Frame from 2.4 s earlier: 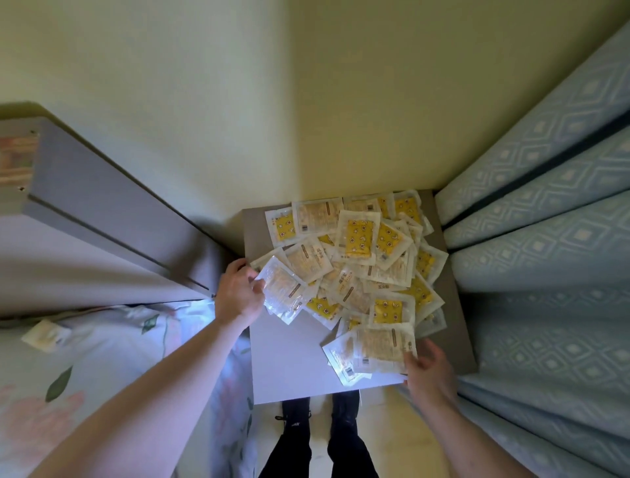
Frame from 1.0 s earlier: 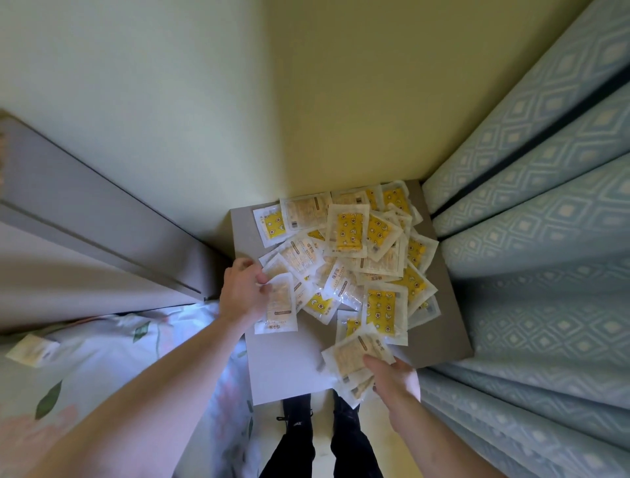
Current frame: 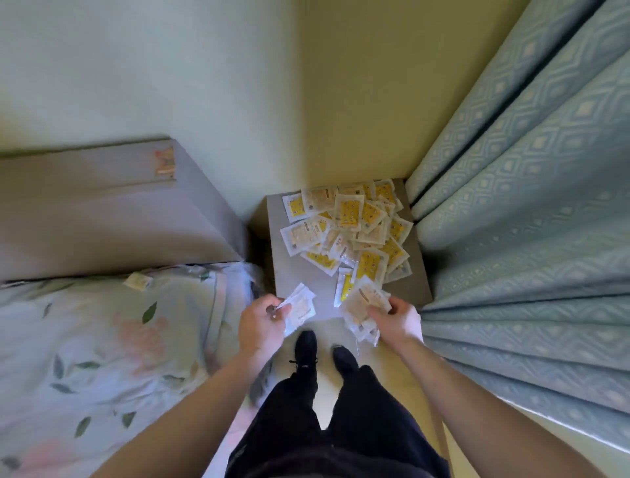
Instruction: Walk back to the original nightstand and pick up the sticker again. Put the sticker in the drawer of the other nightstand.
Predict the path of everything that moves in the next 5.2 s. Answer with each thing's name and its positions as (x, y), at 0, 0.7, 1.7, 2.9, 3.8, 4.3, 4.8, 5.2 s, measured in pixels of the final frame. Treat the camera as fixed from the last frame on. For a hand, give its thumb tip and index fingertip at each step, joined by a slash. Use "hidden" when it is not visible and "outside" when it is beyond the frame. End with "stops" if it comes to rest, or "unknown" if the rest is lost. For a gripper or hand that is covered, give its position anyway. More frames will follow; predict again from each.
bunch of white sticker packets: (296, 307) (280, 465) hidden hidden hidden hidden hidden hidden
bunch of white and tan sticker packets: (364, 306) (350, 385) hidden hidden hidden hidden hidden hidden
left hand: (287, 306)/(284, 314) (268, 473)/outside unknown
right hand: (372, 310)/(373, 313) (355, 377)/(368, 378) unknown

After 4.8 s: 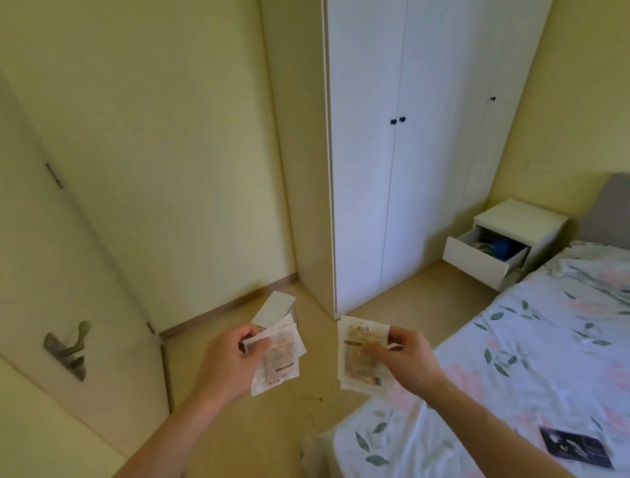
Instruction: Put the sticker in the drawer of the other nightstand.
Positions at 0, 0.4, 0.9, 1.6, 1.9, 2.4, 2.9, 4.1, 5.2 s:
bunch of white sticker packets: (276, 356) (306, 295) (330, 245) (395, 230) (427, 227) (453, 222) (469, 231) (475, 259) (467, 260)
bunch of white and tan sticker packets: (364, 355) (360, 285) (364, 227) (410, 195) (446, 191) (488, 180) (512, 181) (526, 201) (512, 215)
left hand: (267, 339)/(263, 351) (293, 256)/(285, 261) (321, 203)/(313, 205) (389, 184)/(385, 185) (424, 181)/(419, 182) (460, 180)/(457, 181) (480, 188)/(478, 189) (491, 214)/(493, 216) (472, 204)/(480, 205)
right hand: (370, 344)/(366, 337) (365, 278)/(365, 275) (368, 224)/(370, 224) (421, 201)/(421, 202) (455, 203)/(454, 201) (496, 189)/(496, 190) (519, 193)/(518, 194) (531, 213)/(532, 216) (517, 222)/(515, 226)

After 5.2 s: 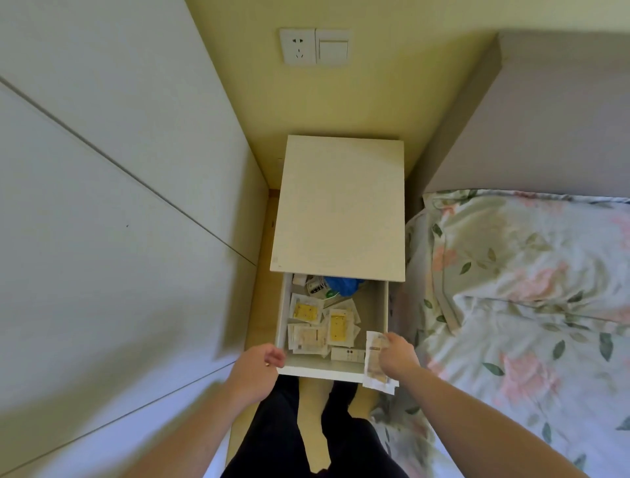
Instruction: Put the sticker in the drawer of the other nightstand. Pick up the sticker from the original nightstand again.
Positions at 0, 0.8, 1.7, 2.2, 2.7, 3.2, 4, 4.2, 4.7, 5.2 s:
bunch of white and tan sticker packets: (378, 362) (343, 353) hidden hidden hidden hidden hidden hidden hidden hidden
left hand: (267, 370)/(287, 361) (308, 366)/(332, 365) outside unknown
right hand: (389, 351)/(381, 335) (418, 403)/(430, 373) outside unknown

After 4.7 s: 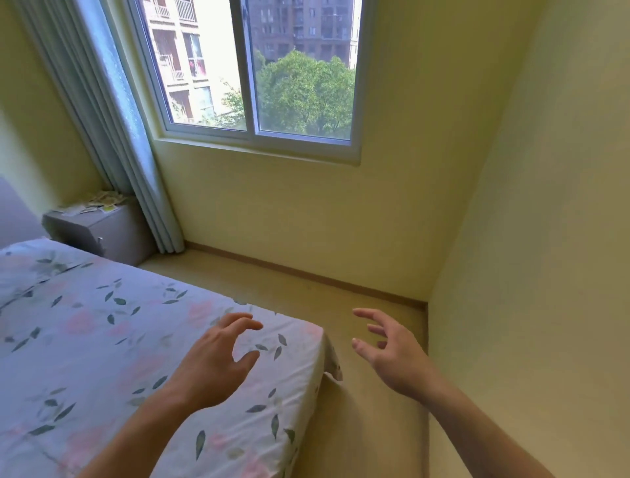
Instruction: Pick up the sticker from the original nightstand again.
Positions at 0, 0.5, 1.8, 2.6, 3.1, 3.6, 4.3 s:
left hand: (258, 354)/(262, 329) (260, 260)/(257, 249) (220, 179)/(213, 175) (143, 152)/(138, 149) (90, 161)/(85, 158) (72, 166)/(71, 165) (72, 194)/(72, 194)
right hand: (350, 345)/(352, 314) (328, 225)/(324, 210) (242, 155)/(235, 151) (164, 146)/(158, 144) (115, 155)/(109, 154) (103, 162)/(101, 163) (105, 190)/(112, 191)

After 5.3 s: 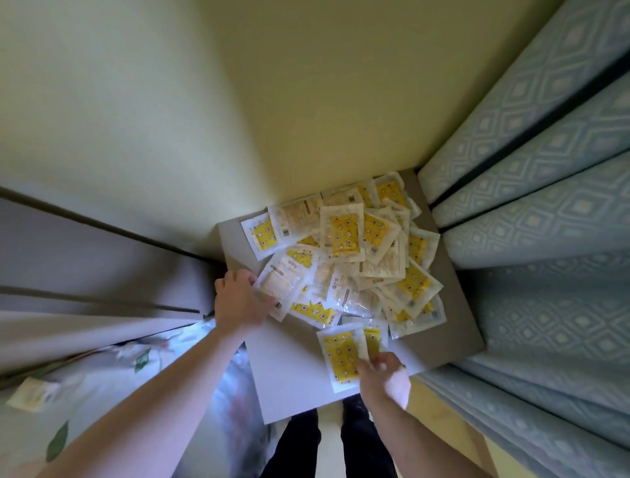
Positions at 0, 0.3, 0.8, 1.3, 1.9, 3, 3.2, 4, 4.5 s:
bunch of shiny white sticker packets: (281, 283) (278, 291) (289, 306) (296, 306) (290, 336) (268, 341) (261, 349) (271, 355) outside
bunch of yellow sticker packets: (345, 356) (344, 363) (381, 278) (386, 342) (400, 320) (327, 269) (327, 273) (361, 294) (432, 456)
left hand: (277, 300)/(254, 285) (269, 306)/(255, 300) (268, 291)/(274, 288) (301, 280)/(303, 279) (275, 322)/(268, 319) (249, 330)/(238, 327) (242, 339)/(231, 336) (252, 345)/(241, 339) outside
right hand: (362, 363)/(366, 361) (367, 370)/(374, 358) (405, 269)/(400, 271) (409, 328)/(402, 326) (425, 317)/(415, 317) (352, 264)/(346, 267) (353, 262)/(350, 266) (386, 291)/(382, 291) (468, 450)/(458, 437)

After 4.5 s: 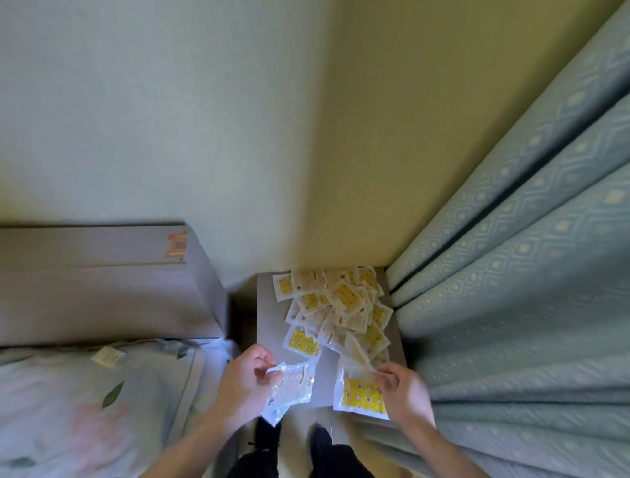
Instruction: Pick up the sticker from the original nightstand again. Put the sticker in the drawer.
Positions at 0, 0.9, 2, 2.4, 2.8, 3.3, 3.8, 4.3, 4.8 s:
bunch of shiny white sticker packets: (289, 387) outside hidden hidden hidden hidden hidden hidden hidden
bunch of yellow sticker packets: (361, 389) outside hidden hidden hidden hidden hidden hidden hidden
left hand: (278, 378)/(271, 371) outside unknown
right hand: (375, 378)/(372, 374) outside unknown

